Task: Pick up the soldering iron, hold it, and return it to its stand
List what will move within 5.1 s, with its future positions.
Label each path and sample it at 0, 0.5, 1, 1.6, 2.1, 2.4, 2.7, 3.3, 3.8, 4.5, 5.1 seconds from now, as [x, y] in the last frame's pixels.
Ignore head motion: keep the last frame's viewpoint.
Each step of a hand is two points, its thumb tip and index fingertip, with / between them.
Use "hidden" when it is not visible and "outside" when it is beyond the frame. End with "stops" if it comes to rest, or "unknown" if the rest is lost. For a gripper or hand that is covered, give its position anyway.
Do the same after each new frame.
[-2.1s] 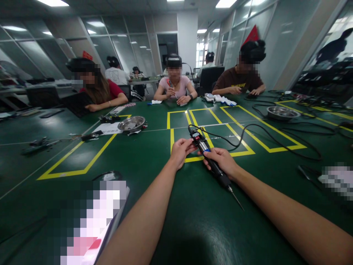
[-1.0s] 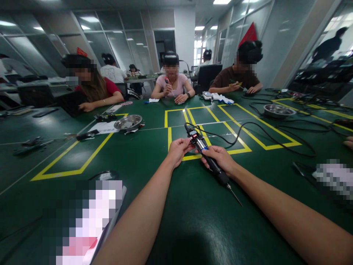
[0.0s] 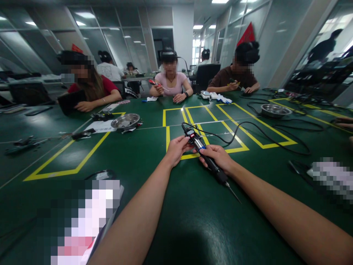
black corded soldering iron / driver tool: [208, 159] [234, 142] [261, 132] [245, 136] [203, 158] [206, 158] [206, 157] [206, 157] [206, 158] [207, 160] [248, 139]
right hand: [202, 151]/[213, 156] [224, 138]/[233, 141] [267, 131]/[266, 132] [236, 135]/[241, 138] [195, 149]/[204, 154] [200, 150]/[211, 155] [200, 149]/[210, 154] [200, 150]/[207, 155] [200, 151]/[206, 155] [200, 151]/[210, 155] [233, 133]/[239, 137]

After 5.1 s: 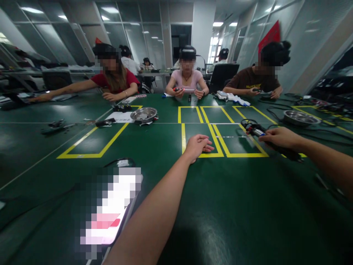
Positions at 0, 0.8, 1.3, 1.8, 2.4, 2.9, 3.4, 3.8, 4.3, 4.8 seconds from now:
black corded soldering iron / driver tool: [273, 143] [284, 135] [280, 134] [262, 144] [234, 160] [235, 159] [232, 160] [233, 161] stops
left hand: [208, 140]/[208, 139] [211, 140]/[210, 137] [212, 142]/[211, 139] [211, 139]/[211, 142] stops
right hand: [256, 135]/[263, 140] [291, 141]/[288, 140] [287, 143]/[286, 142] unknown

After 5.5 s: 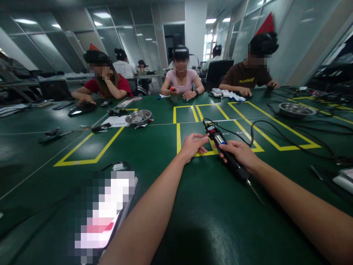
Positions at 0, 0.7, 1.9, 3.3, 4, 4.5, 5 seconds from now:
black corded soldering iron / driver tool: [228, 155] [282, 127] [282, 133] [227, 156] stops
right hand: [221, 146]/[230, 151] [289, 131]/[284, 130] [272, 132]/[278, 134] [224, 148]/[234, 154] stops

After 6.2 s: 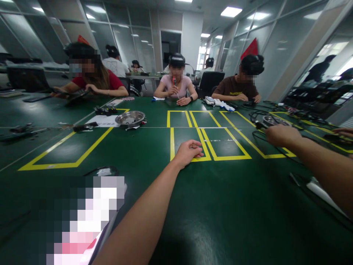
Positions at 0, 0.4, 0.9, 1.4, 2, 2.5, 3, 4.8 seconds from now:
black corded soldering iron / driver tool: [268, 131] [264, 139] [250, 142] [215, 159] [217, 163] [218, 162] [216, 164] hidden
left hand: [203, 150]/[202, 146] [203, 149]/[203, 146] [205, 145]/[203, 151] [197, 137]/[196, 143] [201, 140]/[197, 145] [198, 142]/[198, 145] [199, 143]/[197, 146] [201, 147]/[200, 146]
right hand: [270, 139]/[269, 139] [270, 145]/[267, 145] [241, 140]/[249, 144] [211, 154]/[218, 159] [213, 156]/[222, 162] stops

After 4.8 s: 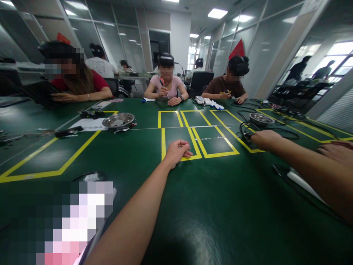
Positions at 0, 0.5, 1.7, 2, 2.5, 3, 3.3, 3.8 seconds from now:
black corded soldering iron / driver tool: hidden [240, 142] [201, 158] [202, 158] [202, 157] [200, 159] [198, 161] [198, 161]
left hand: [190, 146]/[189, 145] [189, 145]/[188, 145] [185, 139]/[183, 142] [184, 139]/[183, 142] [185, 139]/[185, 144] [184, 141]/[186, 142] stops

